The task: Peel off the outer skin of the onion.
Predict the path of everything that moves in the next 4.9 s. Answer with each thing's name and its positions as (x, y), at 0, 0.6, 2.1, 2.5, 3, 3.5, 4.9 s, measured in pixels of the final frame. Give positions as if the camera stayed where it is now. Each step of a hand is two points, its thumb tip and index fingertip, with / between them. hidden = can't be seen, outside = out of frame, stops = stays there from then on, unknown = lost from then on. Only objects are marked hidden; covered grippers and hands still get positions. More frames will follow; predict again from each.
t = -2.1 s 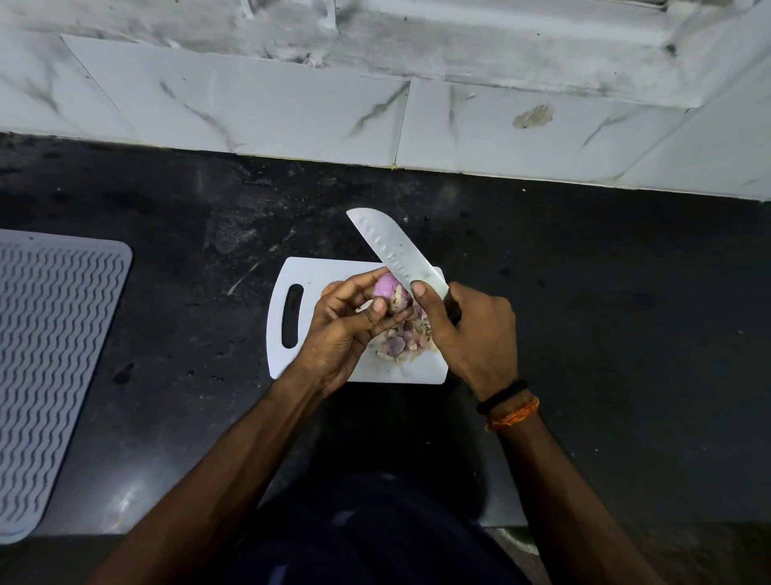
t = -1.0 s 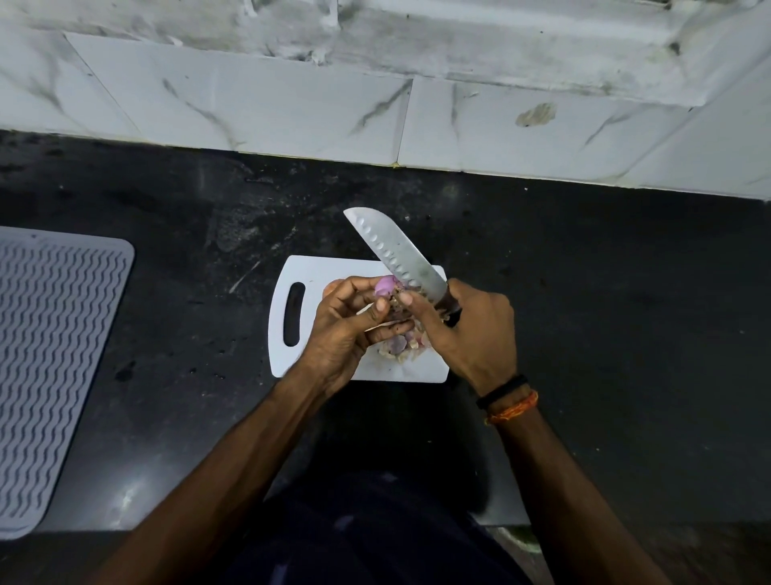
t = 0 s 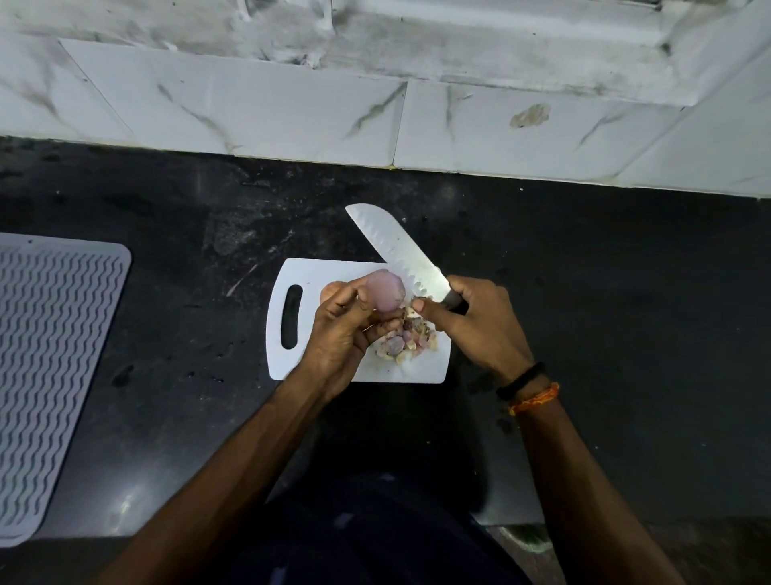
purple onion: (384, 291) (384, 300) stops
kitchen knife with black handle: (410, 261) (401, 265) (407, 272) (392, 283) (392, 273) (390, 269) (416, 251)
left hand: (375, 293)/(389, 295) (369, 292)/(385, 293) (359, 281)/(385, 288) (356, 280)/(383, 287) (360, 282)/(382, 286) (358, 282)/(383, 289) (372, 292)/(389, 299)
right hand: (413, 300)/(428, 306) (417, 287)/(445, 319) (413, 302)/(427, 315) (413, 295)/(445, 327) (411, 288)/(435, 320) (407, 289)/(433, 323) (415, 284)/(433, 323)

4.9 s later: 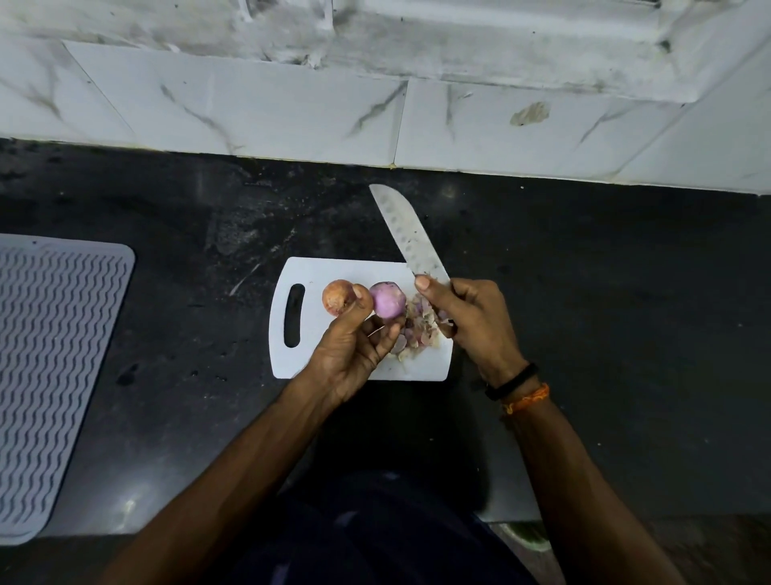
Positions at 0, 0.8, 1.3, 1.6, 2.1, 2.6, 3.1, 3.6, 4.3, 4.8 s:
kitchen knife with black handle: (418, 248) (404, 269) (404, 269) (415, 263) (404, 262) (402, 263) (404, 259) (408, 259) (410, 259) (415, 257)
left hand: (375, 289)/(391, 296) (372, 286)/(390, 295) (372, 290)/(390, 296) (399, 313)/(393, 289) (409, 324)/(385, 291) (404, 332)/(372, 296) (400, 330)/(371, 290) (401, 331)/(370, 288) (404, 337)/(369, 290) (399, 334)/(370, 301)
right hand: (417, 281)/(435, 320) (417, 290)/(437, 315) (417, 295)/(446, 326) (422, 293)/(440, 337) (414, 297)/(433, 337) (408, 295)/(426, 329) (411, 292)/(432, 333) (413, 293)/(434, 330) (413, 293)/(430, 335) (420, 293)/(436, 337)

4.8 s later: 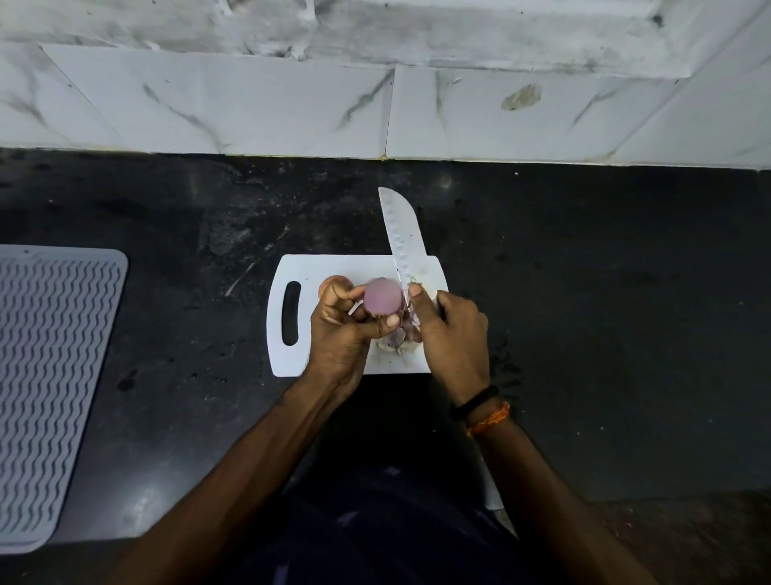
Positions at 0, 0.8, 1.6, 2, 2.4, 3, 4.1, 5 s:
kitchen knife with black handle: (408, 248) (389, 255) (393, 260) (393, 262) (382, 275) (391, 261) (389, 276) (392, 266)
left hand: (396, 327)/(365, 295) (402, 320)/(373, 296) (400, 310)/(382, 281) (396, 309)/(377, 279) (394, 309)/(375, 284) (399, 314)/(373, 273) (391, 309)/(374, 273) (394, 304)/(379, 277)
right hand: (416, 285)/(433, 328) (401, 288)/(415, 329) (407, 292)/(430, 329) (409, 293)/(431, 329) (400, 303)/(424, 333) (408, 295)/(426, 332) (410, 301)/(429, 326) (415, 296)/(436, 329)

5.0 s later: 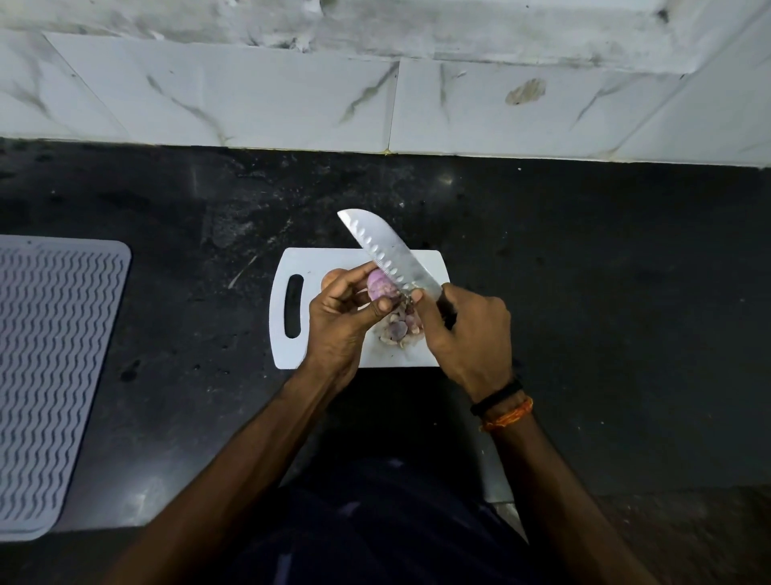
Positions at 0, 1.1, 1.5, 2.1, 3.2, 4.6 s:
purple onion: (382, 286) (376, 293) (382, 299) (381, 301) stops
kitchen knife with black handle: (396, 258) (394, 261) (397, 258) (401, 266) (403, 249) (413, 261)
left hand: (398, 296)/(382, 270) (395, 304)/(374, 278) (400, 318)/(379, 289) (399, 323)/(380, 289) (392, 324)/(375, 282) (391, 335)/(374, 296)
right hand: (418, 288)/(439, 321) (394, 287)/(425, 316) (399, 282)/(426, 314) (424, 286)/(447, 316) (415, 276)/(444, 302) (419, 281)/(450, 308)

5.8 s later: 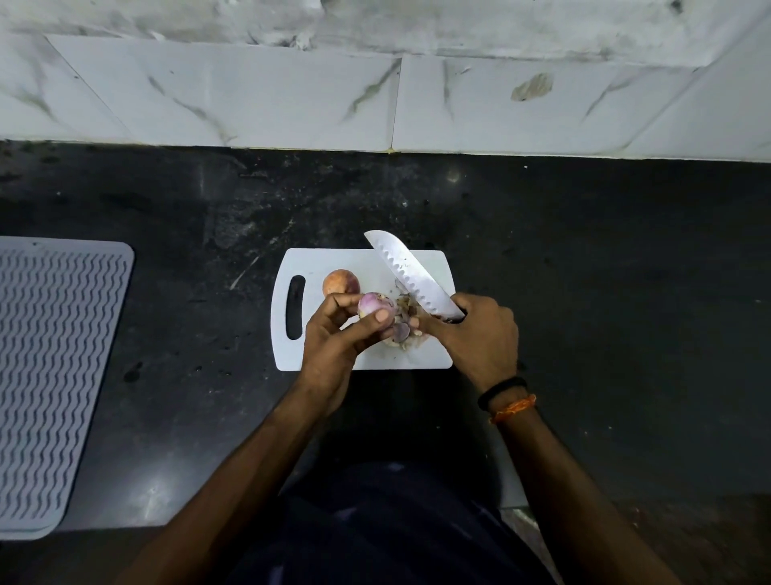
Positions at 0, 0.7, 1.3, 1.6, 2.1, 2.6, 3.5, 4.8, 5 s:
kitchen knife with black handle: (417, 280) (432, 269) (429, 278) (435, 278) (427, 276) (382, 284) (405, 272) (413, 280) (421, 274)
left hand: (383, 315)/(377, 306) (374, 312)/(370, 300) (381, 317)/(376, 306) (384, 319)/(372, 307) (391, 336)/(383, 304) (401, 330)/(378, 306) (388, 323)/(366, 298) (365, 319)/(378, 285) (365, 314)/(380, 286)
right hand: (413, 314)/(437, 313) (434, 311)/(441, 311) (431, 320)/(439, 318) (430, 309)/(448, 319) (427, 330)/(434, 311) (420, 315)/(419, 319) (432, 303)/(431, 305) (430, 310)/(433, 283) (433, 311)/(440, 281)

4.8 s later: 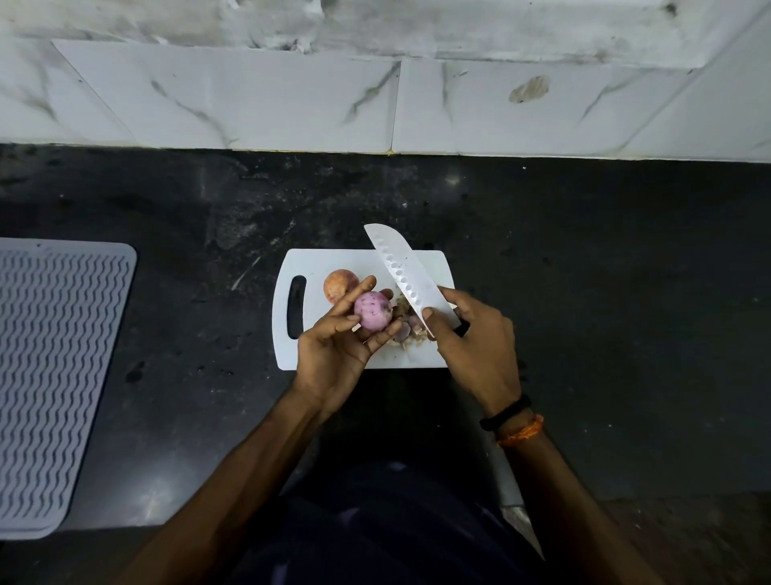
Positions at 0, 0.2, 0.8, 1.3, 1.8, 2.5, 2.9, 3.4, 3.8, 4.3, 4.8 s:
kitchen knife with black handle: (413, 279) (421, 273) (431, 280) (444, 267) (401, 273) (386, 280) (385, 283) (393, 275) (382, 289) (379, 284) (387, 283)
left hand: (366, 317)/(378, 284) (366, 312)/(380, 284) (384, 325)/(385, 290) (380, 324)/(389, 289) (372, 310)/(388, 287) (357, 307)/(384, 294) (359, 304)/(390, 304) (357, 297)/(391, 303) (358, 297)/(393, 309) (366, 297)/(388, 302) (362, 294)/(393, 301)
right hand: (430, 308)/(433, 281) (433, 309)/(439, 280) (441, 334)/(445, 337) (433, 318)/(458, 325) (418, 294)/(423, 309) (400, 304)/(427, 330) (388, 306)/(423, 336) (410, 296)/(437, 336) (390, 310)/(422, 334) (384, 311)/(420, 347) (406, 302)/(430, 344)

